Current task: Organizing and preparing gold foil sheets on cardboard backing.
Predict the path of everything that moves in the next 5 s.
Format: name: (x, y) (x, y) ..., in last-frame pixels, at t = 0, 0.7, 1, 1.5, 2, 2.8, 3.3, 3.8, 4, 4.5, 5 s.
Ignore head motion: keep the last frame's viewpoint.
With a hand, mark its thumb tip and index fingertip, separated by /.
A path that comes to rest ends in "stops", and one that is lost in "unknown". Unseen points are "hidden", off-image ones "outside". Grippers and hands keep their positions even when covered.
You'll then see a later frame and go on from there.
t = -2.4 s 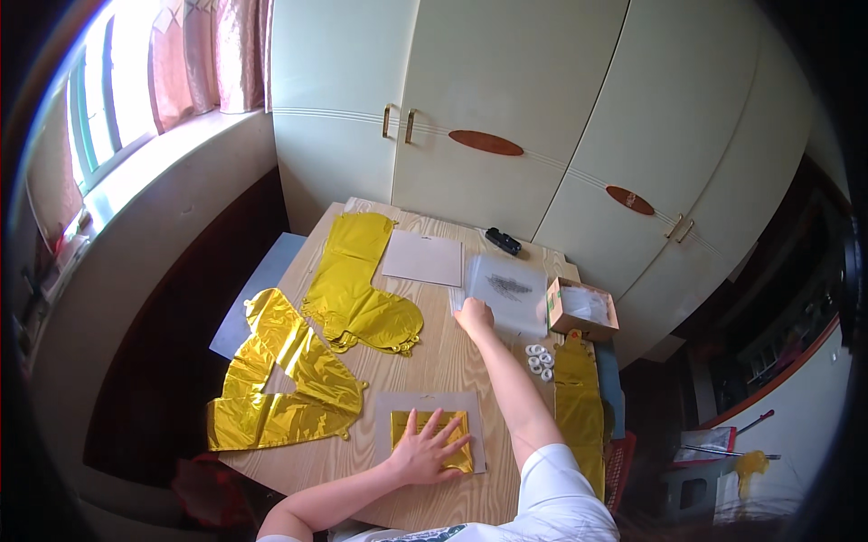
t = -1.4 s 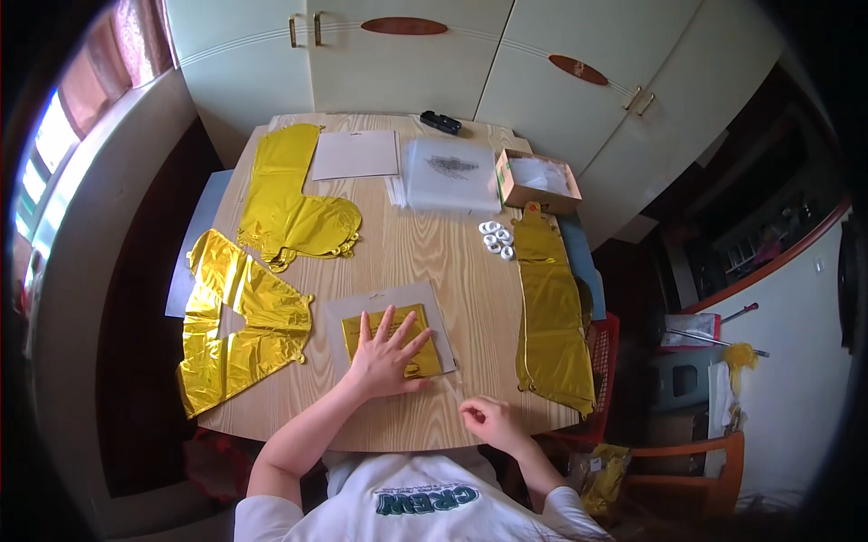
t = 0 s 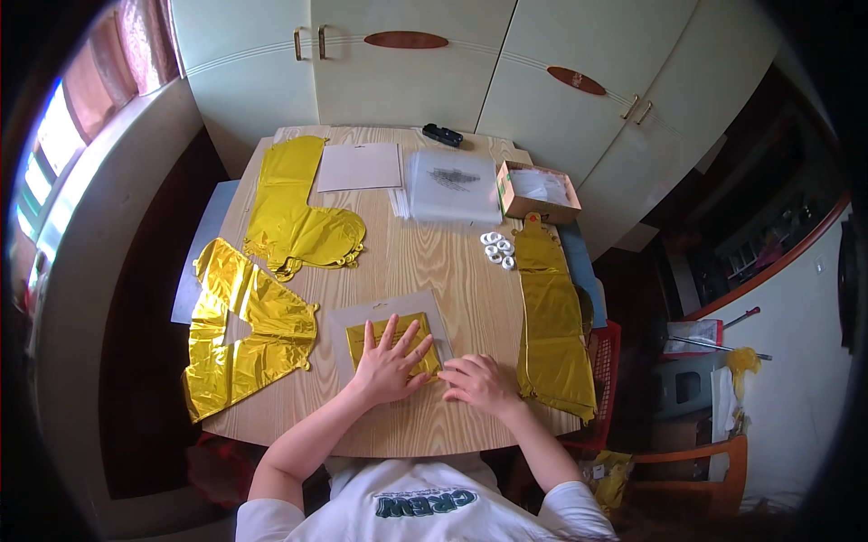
clear packet with gold foil and cardboard backing: (389, 340) (389, 340) (392, 343) (390, 347) (391, 347) (392, 348) (407, 375) (410, 387) stops
left hand: (428, 376)/(429, 336) (429, 375)/(421, 330) (429, 373)/(421, 329) (394, 355)/(396, 322) unknown
right hand: (447, 392)/(444, 374) (442, 379)/(436, 366) (440, 378)/(437, 367) (370, 429)/(362, 414) (359, 422)/(362, 417) (383, 426)/(387, 422) (583, 387)/(581, 389) (464, 437)/(465, 421) (460, 426)/(459, 415) (457, 422)/(458, 416) (452, 424)/(457, 417)

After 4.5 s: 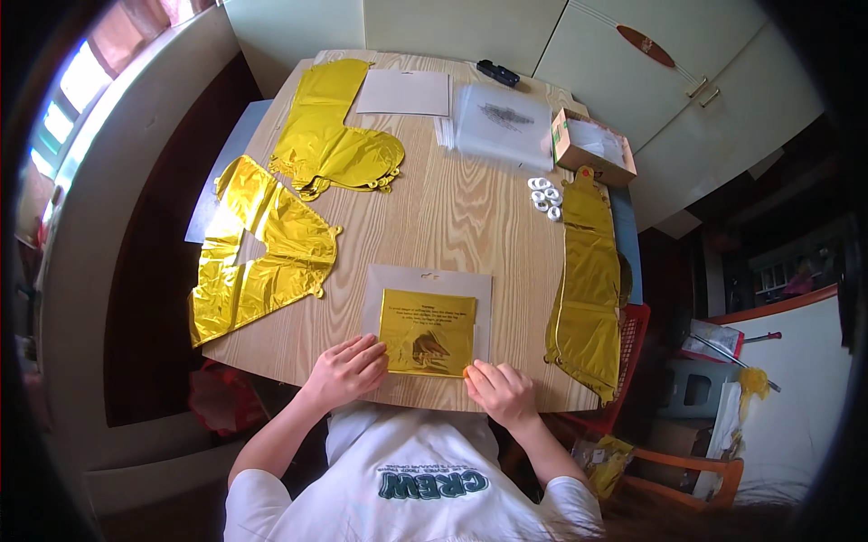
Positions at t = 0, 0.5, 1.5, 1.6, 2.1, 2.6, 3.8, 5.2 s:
clear packet with gold foil and cardboard backing: (427, 325) (428, 326) (426, 332) (426, 336) (428, 345) (427, 342) stops
left hand: (383, 368)/(383, 356) (384, 370)/(383, 358) (362, 406)/(369, 374) (363, 402)/(370, 380) (359, 392)/(361, 388) (362, 380)/(359, 385) (354, 376)/(355, 365) (400, 377)/(391, 336)
right hand: (472, 377)/(475, 370) (467, 378)/(473, 371) (484, 413)/(485, 384) (484, 412)/(484, 386) (482, 399)/(486, 394) (483, 391)/(490, 400) (488, 385)/(490, 378) (473, 374)/(468, 349)

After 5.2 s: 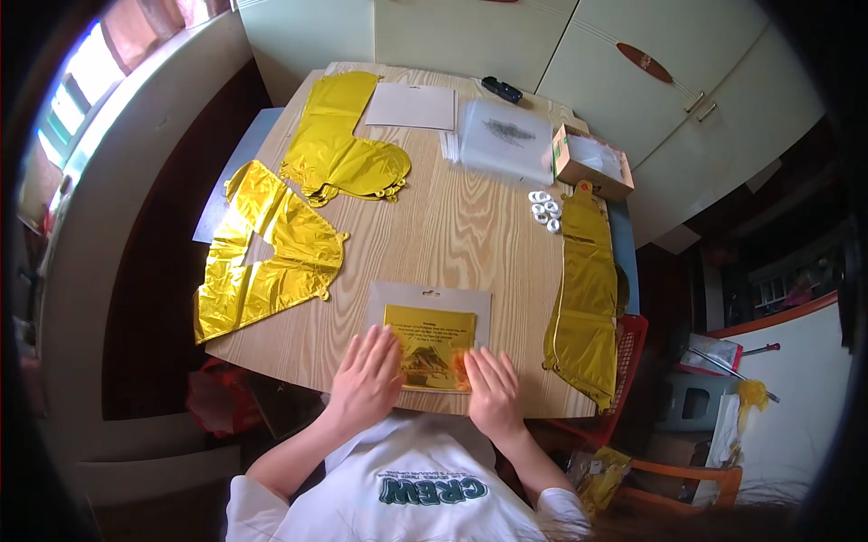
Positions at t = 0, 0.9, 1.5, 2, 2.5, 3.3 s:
left hand: (401, 380)/(393, 339) (435, 353)/(421, 310) (398, 321)/(390, 286) (406, 325)/(400, 299) (409, 320)/(406, 294) (415, 320)/(410, 301)
right hand: (472, 378)/(468, 354) (443, 348)/(454, 312) (485, 324)/(494, 307) (465, 342)/(471, 329) (468, 361)/(479, 335) (470, 330)/(478, 319)

